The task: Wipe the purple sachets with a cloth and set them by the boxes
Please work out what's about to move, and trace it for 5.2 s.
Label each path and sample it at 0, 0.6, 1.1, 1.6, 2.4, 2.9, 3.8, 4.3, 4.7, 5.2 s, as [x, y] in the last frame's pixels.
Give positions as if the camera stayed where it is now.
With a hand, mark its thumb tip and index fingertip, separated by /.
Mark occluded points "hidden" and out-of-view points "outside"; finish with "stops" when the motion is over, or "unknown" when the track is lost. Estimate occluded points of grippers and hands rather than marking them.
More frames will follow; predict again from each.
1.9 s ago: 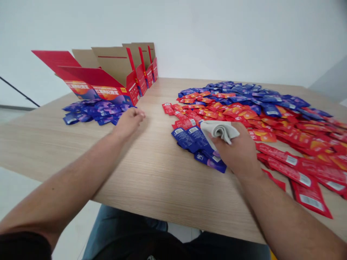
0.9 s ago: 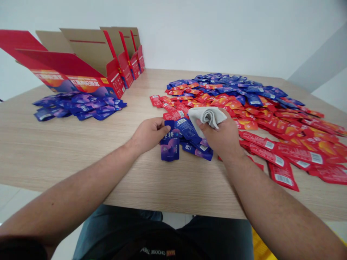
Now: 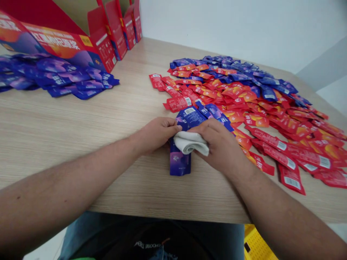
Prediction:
white folded cloth: [191, 143] [182, 156] [179, 158] [185, 142] [179, 155] [179, 156] [183, 149] [181, 152] [184, 145] [180, 154]
purple sachet: [180, 155] [174, 154] [174, 153] [176, 153] [172, 154] stops
right hand: [189, 145]/[182, 140] [184, 151]/[176, 145] [182, 151]/[176, 143] [183, 148]/[179, 141] [182, 151]/[176, 144] [182, 149]/[178, 141] [185, 149]/[179, 141] [182, 152]/[177, 144] [182, 150]/[177, 142] [183, 153]/[177, 145]

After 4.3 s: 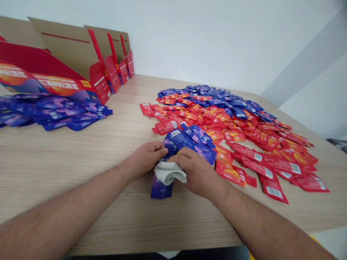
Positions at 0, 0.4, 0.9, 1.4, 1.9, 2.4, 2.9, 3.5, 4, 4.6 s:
white folded cloth: [170, 173] [172, 167] [169, 175] [167, 181] [176, 161] [172, 170] [170, 177] [169, 178] [173, 169] [166, 187]
purple sachet: [162, 180] [163, 178] [162, 178] [160, 177] [165, 174] [163, 178] [161, 177] [160, 178] [163, 172] [164, 165]
right hand: [171, 173]/[165, 166] [171, 171]/[166, 164] [172, 174]/[165, 167] [171, 175]/[164, 168] [173, 168]/[170, 162] [173, 170]/[168, 163] [173, 171]/[167, 164] [173, 170]/[169, 163] [171, 176]/[166, 169] [167, 184]/[161, 179]

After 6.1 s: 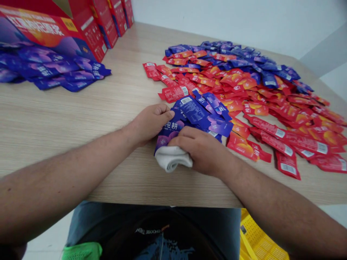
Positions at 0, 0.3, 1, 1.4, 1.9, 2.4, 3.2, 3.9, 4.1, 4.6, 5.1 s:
white folded cloth: [173, 158] [180, 135] [184, 141] [182, 137] [180, 152] [191, 127] [186, 131] [193, 123] [182, 137] [179, 147] [178, 143]
purple sachet: [168, 134] [168, 140] [170, 122] [169, 126] [174, 130] [173, 139] [172, 140] [172, 137] [165, 140] [172, 131] [173, 129]
left hand: [175, 115]/[171, 121] [177, 115]/[172, 122] [171, 101]/[170, 108] [180, 119]/[170, 106] [180, 119]/[175, 122] [177, 124]/[175, 122] [178, 122]/[174, 120] [177, 122]/[173, 119] [178, 122]/[174, 121] [177, 120]/[174, 118] [175, 119]/[172, 117]
right hand: [177, 151]/[169, 146] [180, 139]/[177, 132] [176, 153]/[177, 139] [174, 144]/[181, 141] [177, 155]/[173, 149] [187, 134]/[183, 127] [187, 133]/[185, 127] [188, 133]/[186, 126] [185, 139]/[182, 131] [185, 141]/[180, 134] [181, 145]/[177, 138]

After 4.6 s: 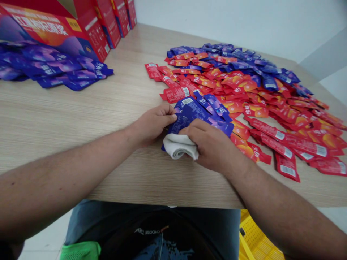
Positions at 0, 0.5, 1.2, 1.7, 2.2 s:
white folded cloth: [180, 147] [179, 143] [171, 159] [178, 140] [178, 141]
right hand: [186, 141]/[181, 134] [182, 145]/[178, 138] [178, 149]/[173, 143] [180, 141]/[177, 134] [177, 146]/[173, 139]

